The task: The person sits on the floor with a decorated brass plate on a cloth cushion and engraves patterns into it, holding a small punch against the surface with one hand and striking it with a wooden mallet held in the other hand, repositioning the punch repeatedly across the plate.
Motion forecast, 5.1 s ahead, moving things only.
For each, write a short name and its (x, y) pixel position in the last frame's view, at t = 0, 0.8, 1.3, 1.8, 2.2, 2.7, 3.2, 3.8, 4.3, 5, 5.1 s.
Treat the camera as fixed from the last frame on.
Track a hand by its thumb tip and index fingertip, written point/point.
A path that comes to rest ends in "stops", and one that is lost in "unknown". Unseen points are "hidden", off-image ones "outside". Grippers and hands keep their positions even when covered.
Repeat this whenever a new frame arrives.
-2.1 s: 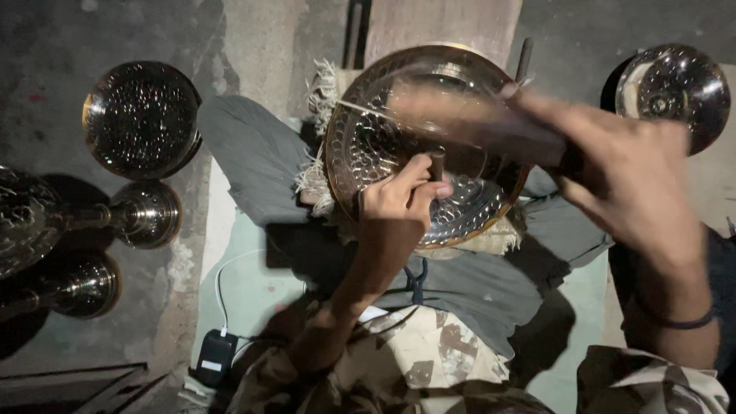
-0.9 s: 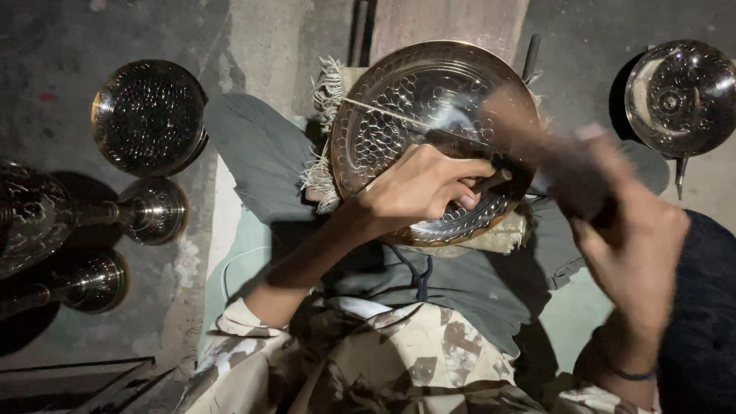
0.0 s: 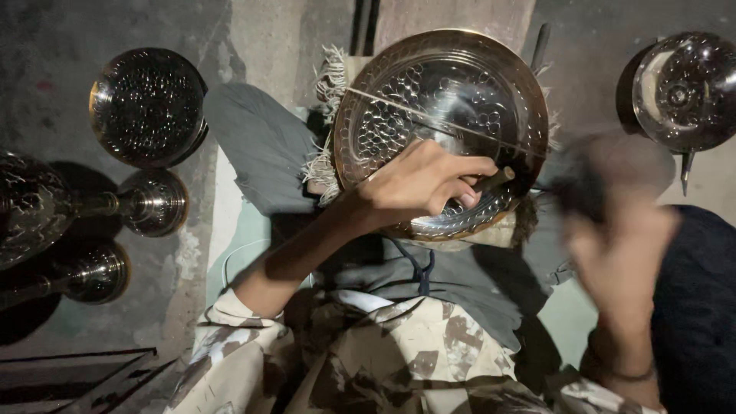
wooden mallet stick: (592, 178) (622, 214) (606, 210) (672, 155) (596, 117) (486, 125) (566, 107) (566, 184) (639, 193) (612, 124) (649, 78)
small metal punch: (492, 182) (514, 200) (513, 205) (458, 149) (440, 149) (452, 156) (480, 149) (501, 169) (510, 189) (493, 161) (481, 153)
left hand: (451, 183)/(487, 166) (479, 196)/(528, 185) (483, 201)/(526, 189) (456, 159)/(472, 141) (449, 165)/(448, 156) (449, 167)/(457, 163) (465, 162)/(479, 140) (474, 173)/(504, 163) (467, 173)/(530, 175) (455, 165)/(491, 147) (451, 163)/(475, 144)
right hand: (577, 207)/(592, 151) (561, 232)/(588, 217) (556, 244)/(588, 221) (600, 210)/(639, 195) (609, 158)/(621, 104) (579, 130)/(526, 96) (585, 157)/(604, 64) (569, 227)/(593, 165) (572, 216)/(646, 195) (580, 192)/(626, 121) (581, 167)/(667, 97)

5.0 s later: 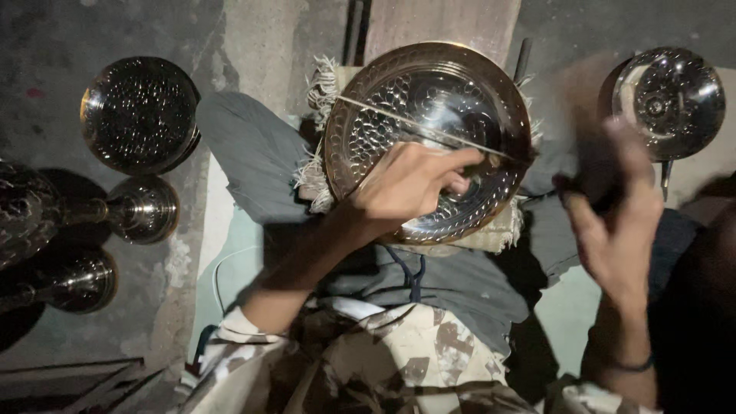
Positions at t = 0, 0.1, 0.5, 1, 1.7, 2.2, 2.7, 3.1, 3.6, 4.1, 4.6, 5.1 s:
wooden mallet stick: (592, 132) (625, 88) (587, 84) (536, 44) (562, 66) (602, 150) (583, 161) (540, 129) (490, 75) (474, 72) (440, 115) (625, 123)
small metal punch: (481, 168) (469, 160) (425, 149) (414, 149) (461, 151) (484, 165) (487, 173) (469, 154) (422, 150) (408, 146) (418, 153) (445, 134)
left hand: (444, 171)/(478, 154) (440, 170)/(463, 151) (428, 165)/(427, 151) (424, 164)/(420, 167) (442, 168)/(456, 147) (453, 176)/(491, 146) (449, 181)/(485, 155) (429, 162)/(469, 143) (421, 163)/(421, 161) (422, 156)/(414, 156) (424, 156)/(423, 148) (449, 156)/(459, 133)
right hand: (564, 197)/(605, 129) (564, 173)/(643, 107) (573, 157)/(617, 77) (546, 115)/(571, 24) (554, 141)/(550, 70) (558, 198)/(633, 140) (562, 202)/(610, 146) (574, 178)/(586, 97) (556, 139)/(537, 69) (541, 129)/(527, 41) (514, 120)/(460, 80) (569, 185)/(628, 133)

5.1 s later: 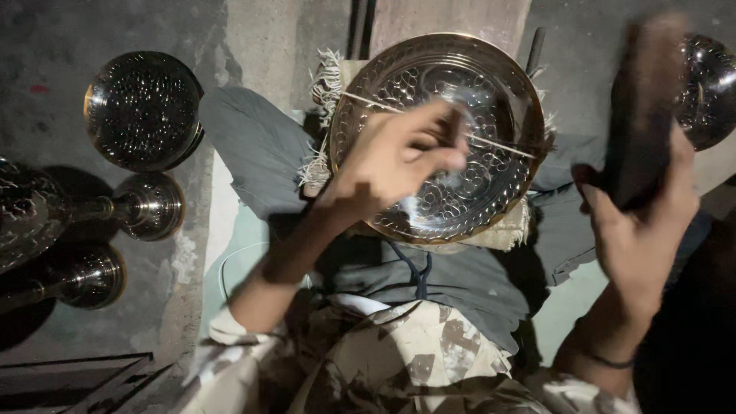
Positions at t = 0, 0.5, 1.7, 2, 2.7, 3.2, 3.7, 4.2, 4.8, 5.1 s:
wooden mallet stick: (642, 115) (604, 184) (548, 202) (635, 137) (470, 118) (438, 133) (429, 141) (679, 175) (577, 237) (557, 260)
small metal punch: (453, 129) (501, 187) (493, 182) (484, 156) (428, 147) (406, 164) (405, 172) (464, 144) (492, 199) (491, 202)
left hand: (457, 152)/(468, 127) (463, 185)/(528, 171) (477, 172)/(523, 165) (449, 157)/(494, 142) (426, 147)/(432, 139) (424, 163)/(420, 168) (420, 172)/(412, 180) (457, 152)/(484, 128) (465, 192)/(504, 187) (476, 189)/(508, 189)
right hand: (581, 180)/(645, 126) (546, 218)/(587, 202) (546, 236)/(579, 190) (571, 209)/(595, 142) (535, 136)/(513, 53) (516, 142)/(447, 55) (556, 121)/(445, 102) (609, 201)/(724, 182) (519, 253)/(568, 242) (505, 271)/(560, 258)

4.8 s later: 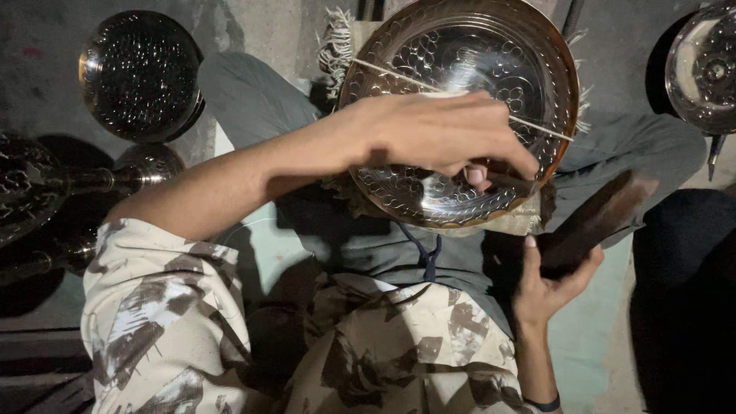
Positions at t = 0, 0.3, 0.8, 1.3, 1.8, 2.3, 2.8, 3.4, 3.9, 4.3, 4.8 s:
wooden mallet stick: (595, 222) (572, 246) (548, 215) (637, 143) (498, 85) (499, 24) (440, 48) (710, 147) (643, 188) (645, 204) (665, 203)
small metal punch: (508, 181) (507, 183) (501, 174) (496, 138) (452, 120) (426, 120) (421, 124) (456, 119) (512, 156) stops
left hand: (480, 172)/(522, 168) (492, 169)/(527, 170) (487, 164)/(531, 168) (451, 130)/(507, 118) (440, 132)/(447, 103) (418, 137)/(431, 118) (425, 137)/(430, 131) (452, 118)/(475, 99) (494, 154)/(531, 137) (493, 153)/(531, 142) (478, 153)/(517, 140)
right hand: (532, 237)/(584, 227) (516, 254)/(576, 243) (520, 251)/(586, 218) (585, 202)/(633, 132) (587, 160)/(545, 73) (543, 92)/outside (553, 120)/(480, 36) (618, 195)/outside (582, 232)/(679, 211) (567, 242)/(676, 211) (556, 248)/(644, 204)

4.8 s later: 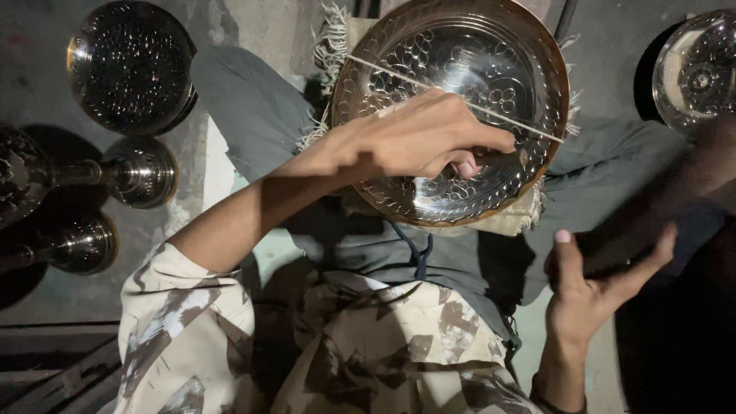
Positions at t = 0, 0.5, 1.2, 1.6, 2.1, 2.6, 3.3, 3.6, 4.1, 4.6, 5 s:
wooden mallet stick: (650, 207) (637, 192) (539, 154) (604, 75) (436, 101) (617, 110) (632, 152) (629, 147) (656, 145) (573, 108) (641, 64)
small metal punch: (500, 160) (497, 164) (483, 155) (463, 132) (420, 135) (416, 165) (441, 148) (450, 142) (465, 131) (479, 128) (476, 128)
left hand: (471, 154)/(509, 142) (463, 147)/(508, 139) (453, 151)/(489, 140) (444, 143)/(451, 133) (410, 156)/(426, 151) (433, 167)/(444, 177) (486, 350)/(516, 354) (413, 169)/(429, 142) (454, 134)/(476, 121) (439, 138)/(481, 111) (449, 137)/(480, 106)
right hand: (545, 249)/(630, 207) (561, 239)/(601, 167) (569, 224)/(597, 154) (560, 174)/(563, 100) (550, 133)/(450, 80) (597, 183)/(675, 71) (574, 169)/(604, 154) (574, 162)/(607, 145) (581, 188)/(653, 158) (571, 167)/(634, 102) (585, 140)/(672, 59)

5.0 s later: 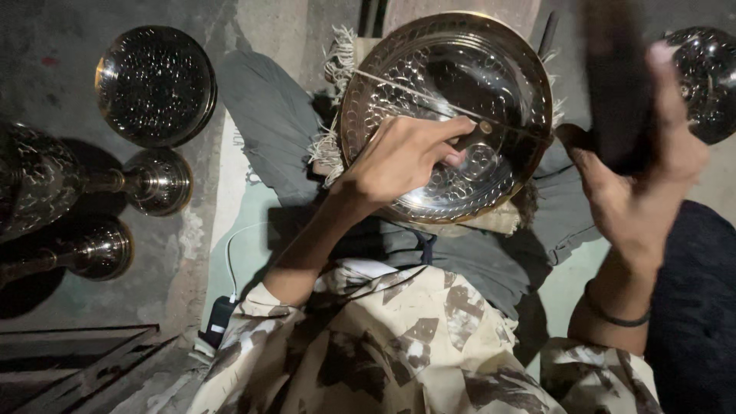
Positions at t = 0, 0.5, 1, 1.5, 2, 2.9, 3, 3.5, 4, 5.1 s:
wooden mallet stick: (618, 75) (485, 108) (468, 108) (457, 108) (542, 147) (606, 135) (594, 117) (500, 81) (468, 94) (518, 156)
small metal punch: (473, 136) (459, 136) (450, 136) (440, 141) (470, 147) (465, 121) (467, 122) (456, 123) (430, 125) (464, 137)
left hand: (448, 144)/(475, 115) (442, 144)/(460, 113) (435, 154)/(448, 126) (433, 155)/(445, 127) (446, 154)/(476, 133) (444, 134)/(473, 111) (443, 134)/(474, 111) (439, 133)/(453, 103) (433, 140)/(430, 115) (435, 147)/(471, 127)
right hand: (572, 144)/(643, 69) (535, 171)/(513, 98) (550, 156)/(510, 105) (543, 154)/(493, 98) (551, 204)/(571, 135) (560, 197)/(625, 148) (543, 186)/(619, 123) (551, 155)/(525, 83) (582, 143)/(506, 81) (533, 228)/(549, 149)

